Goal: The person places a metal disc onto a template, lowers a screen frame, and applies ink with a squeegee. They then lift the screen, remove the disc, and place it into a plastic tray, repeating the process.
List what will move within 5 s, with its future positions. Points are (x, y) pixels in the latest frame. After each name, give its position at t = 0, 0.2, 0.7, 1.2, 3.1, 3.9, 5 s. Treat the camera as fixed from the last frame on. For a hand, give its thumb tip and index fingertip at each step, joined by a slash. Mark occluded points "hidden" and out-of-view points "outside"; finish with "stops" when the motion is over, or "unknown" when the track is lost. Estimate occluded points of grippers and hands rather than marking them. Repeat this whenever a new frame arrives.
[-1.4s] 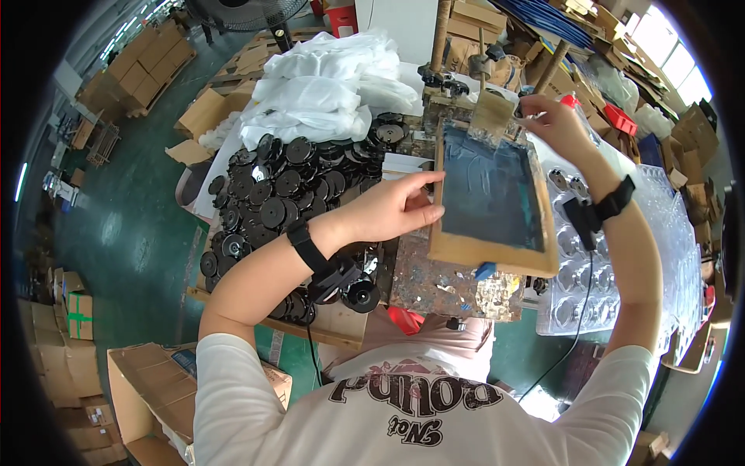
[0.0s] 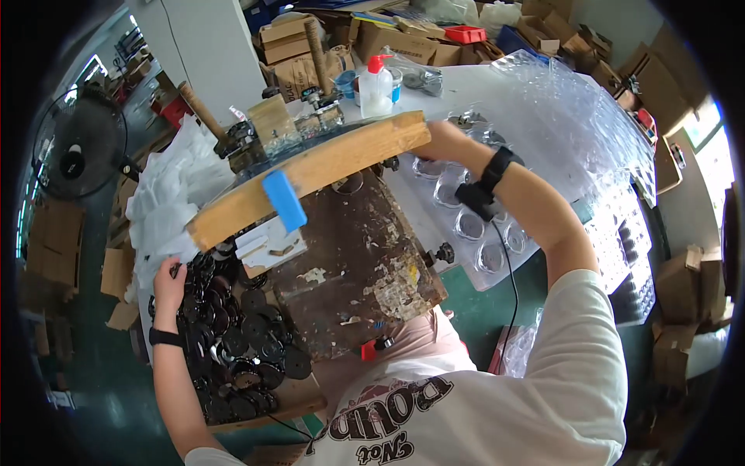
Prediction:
dark metal disc: (177, 270) (190, 275) (257, 240) (291, 226) (265, 242) (343, 183) (427, 173)
dark metal disc: hidden hidden hidden hidden hidden (195, 302) (268, 233)
left hand: (184, 267)/(175, 266) (183, 267)/(179, 265) (262, 242)/(258, 217) (288, 234)/(288, 206) (221, 270)/(215, 233) (202, 314)/(191, 291) (272, 237)/(270, 213)
right hand: (413, 149)/(419, 148) (471, 123)/(477, 125) (472, 98)/(471, 96) (394, 72)/(383, 81) (375, 183)/(370, 168) (341, 195)/(343, 186) (446, 179)/(449, 189)

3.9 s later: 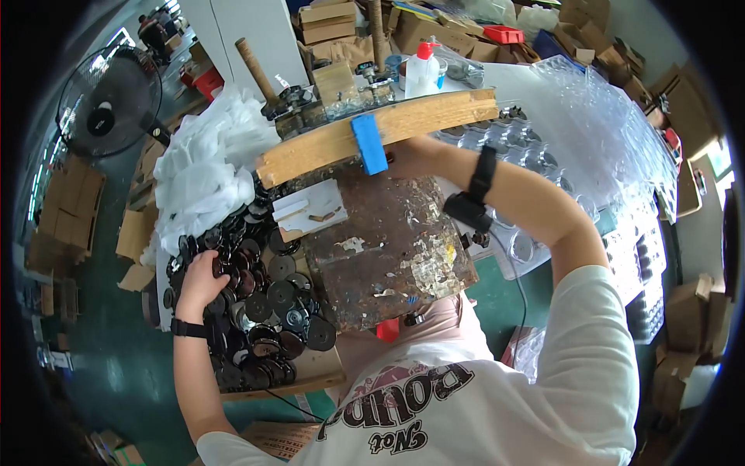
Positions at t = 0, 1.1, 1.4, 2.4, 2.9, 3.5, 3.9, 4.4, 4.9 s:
wooden screen printing frame: (372, 129) (372, 129) (372, 129) (364, 201) (364, 179) (361, 125) (360, 137) (378, 126) (399, 101)
wooden squeegee: (335, 84) (335, 84) (335, 84) (337, 124) (326, 93) stops
dark metal disc: (390, 157) (469, 157) (469, 157) (469, 157) (469, 157) (469, 157) (469, 157) (469, 157) hidden
dark metal disc: (218, 267) (306, 200) (325, 199) hidden hidden (325, 196) (325, 199) (322, 200) (313, 205)
left hand: (224, 280)/(215, 255) (310, 205)/(310, 182) (326, 207)/(324, 178) (337, 247)/(320, 212) (316, 212)/(317, 182) (332, 202)/(326, 179) (331, 208)/(329, 187) (331, 213)/(330, 195) (314, 357)/(318, 333)
right hand: (381, 172)/(383, 165) (481, 168)/(483, 178) (483, 169)/(484, 177) (355, 130)/(339, 107) (408, 56)/(394, 38) (421, 87)/(423, 78) (426, 96)/(430, 91) (429, 89)/(434, 90) (447, 70)/(443, 79)

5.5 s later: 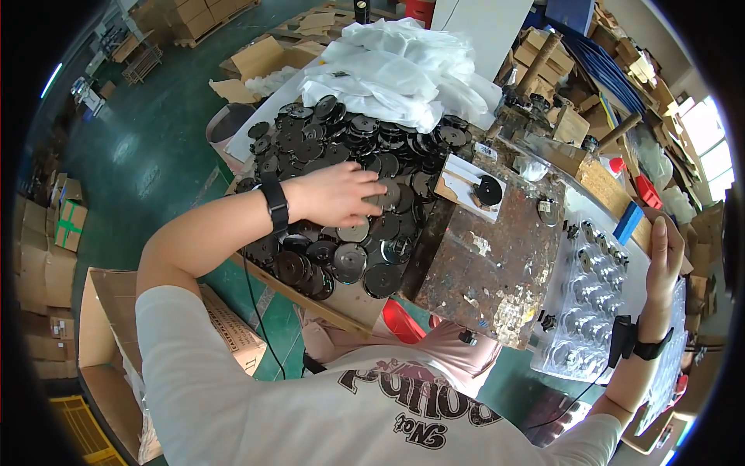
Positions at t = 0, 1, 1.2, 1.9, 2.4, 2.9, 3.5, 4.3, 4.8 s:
wooden screen printing frame: (611, 198) (576, 202) (553, 219) (537, 221) (531, 225) (524, 224) (523, 228) (529, 230) (609, 202)
wooden squeegee: (569, 130) (569, 130) (569, 130) (574, 159) (546, 156) (555, 162) (530, 219) (551, 173) (574, 130)
left hand: (358, 223)/(378, 211) (489, 185)/(492, 182) (502, 225)/(510, 206) (478, 252)/(487, 217) (478, 259)/(488, 211) (468, 261)/(479, 208) (463, 264)/(473, 209) (470, 262)/(479, 211) (525, 199)/(549, 148)
right hand: (660, 218)/(642, 216) (630, 244)/(631, 234) (601, 227)/(607, 210) (561, 170)/(569, 171) (545, 172)/(553, 161) (554, 179)/(560, 166) (533, 229)/(531, 211) (548, 189)/(547, 171) (587, 225)/(590, 217)

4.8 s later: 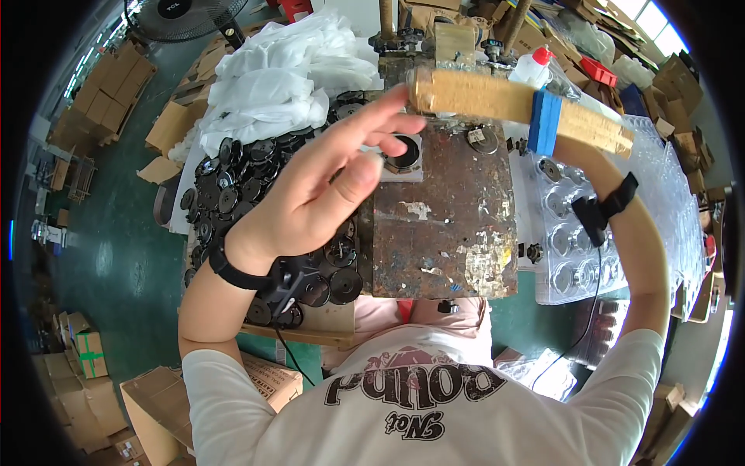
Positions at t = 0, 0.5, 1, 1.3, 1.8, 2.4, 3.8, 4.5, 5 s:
wooden screen printing frame: (517, 107) (520, 111) (520, 111) (520, 111) (520, 111) (520, 111) (456, 173) (510, 109) (510, 109)
wooden squeegee: (455, 45) (455, 45) (455, 45) (455, 45) (455, 45) (455, 45) (446, 103) (443, 46) (443, 46)
dark metal disc: (402, 153) (404, 146) (537, 149) (577, 172) stops
dark metal disc: hidden hidden (307, 182) (305, 183) (331, 168) (406, 152) hidden (398, 152) (426, 142)
left hand: (389, 166)/(398, 89) (304, 193)/(311, 166) (305, 196)/(316, 170) (303, 199)/(309, 173) (343, 155)/(342, 147) (407, 153)/(406, 135) (412, 216)/(403, 158) (290, 202)/(297, 174) (275, 204)/(294, 182)
right hand: (534, 134)/(535, 124) (396, 158)/(402, 141) (525, 155)/(529, 148) (576, 164)/(583, 161) (584, 148)/(585, 140) (598, 87)/(576, 86) (465, 114)/(458, 91) (430, 160)/(435, 137) (428, 151)/(436, 143)

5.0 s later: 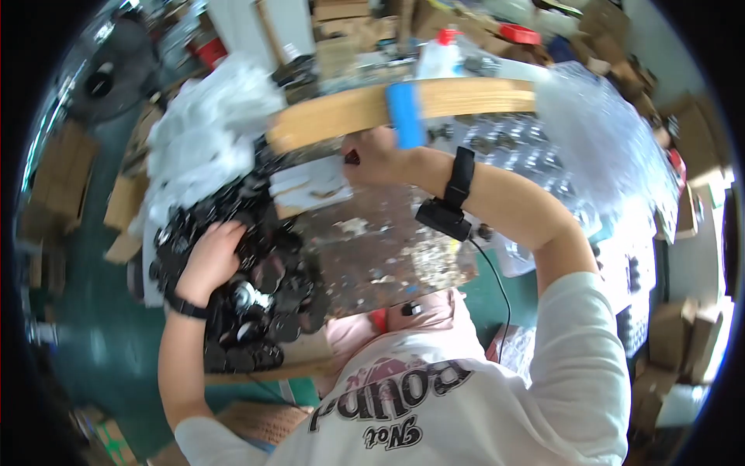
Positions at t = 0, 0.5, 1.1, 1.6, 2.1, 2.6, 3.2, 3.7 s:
wooden screen printing frame: (402, 107) (402, 107) (402, 107) (412, 108) (383, 155) (371, 186) (376, 179) (377, 181)
wooden squeegee: (338, 59) (338, 59) (338, 59) (338, 59) (338, 59) (347, 106) stops
dark metal disc: (353, 157) (530, 139) stops
dark metal disc: hidden (249, 218) (330, 170) (332, 174) (322, 178) hidden hidden hidden
left hand: (230, 255)/(242, 229) (243, 216)/(245, 204) (337, 159)/(339, 148) (330, 184)/(337, 163) (327, 195)/(319, 157) (357, 231)/(332, 182) stops
right hand: (357, 165)/(363, 156) (526, 131)/(533, 136) (514, 108)/(513, 99) (500, 62)/(487, 63) (463, 104)/(453, 94) (377, 99)/(362, 78) (378, 100)/(365, 79) (377, 105)/(364, 84)

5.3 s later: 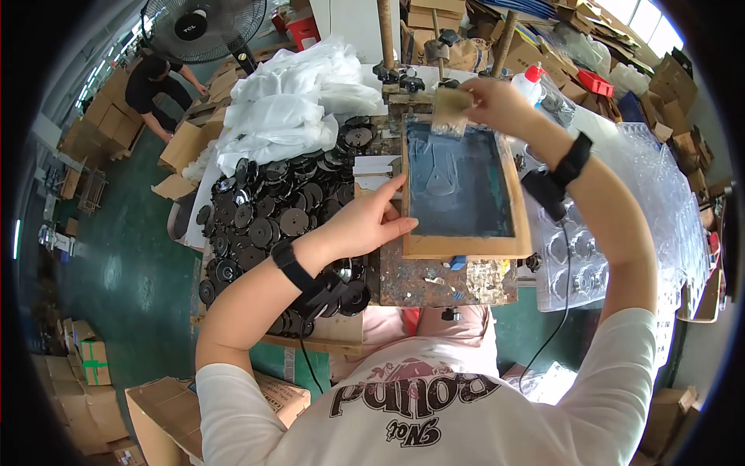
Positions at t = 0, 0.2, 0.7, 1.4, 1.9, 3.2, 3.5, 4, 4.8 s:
wooden screen printing frame: (461, 189) (489, 157) (503, 124) (503, 124) (503, 124) (503, 124) (503, 124) (497, 121) (452, 187)
wooden squeegee: (451, 111) (445, 70) (445, 70) (445, 70) (445, 70) (445, 70) (445, 70) (445, 70) (430, 155)
dark metal disc: hidden hidden (403, 169) (545, 173) (604, 189) (600, 186) (600, 186) hidden hidden
dark metal disc: hidden hidden (330, 206) (334, 208) (361, 175) (398, 172) (398, 172) (398, 172) hidden
left hand: (411, 225)/(402, 177) (403, 164)/(410, 125) (332, 208)/(342, 189) (327, 210)/(332, 202) (354, 173)/(358, 162) (342, 189)/(354, 155) (272, 241)/(270, 208) (384, 125)/(406, 107) (410, 256)/(402, 202)
right hand: (471, 113)/(467, 94) (538, 123)/(538, 110) (409, 182)/(411, 159) (539, 173)/(543, 172) (598, 186)/(606, 184) (570, 206)/(566, 214) (570, 204)/(568, 214) (580, 123)/(581, 132) (444, 168)/(440, 151)

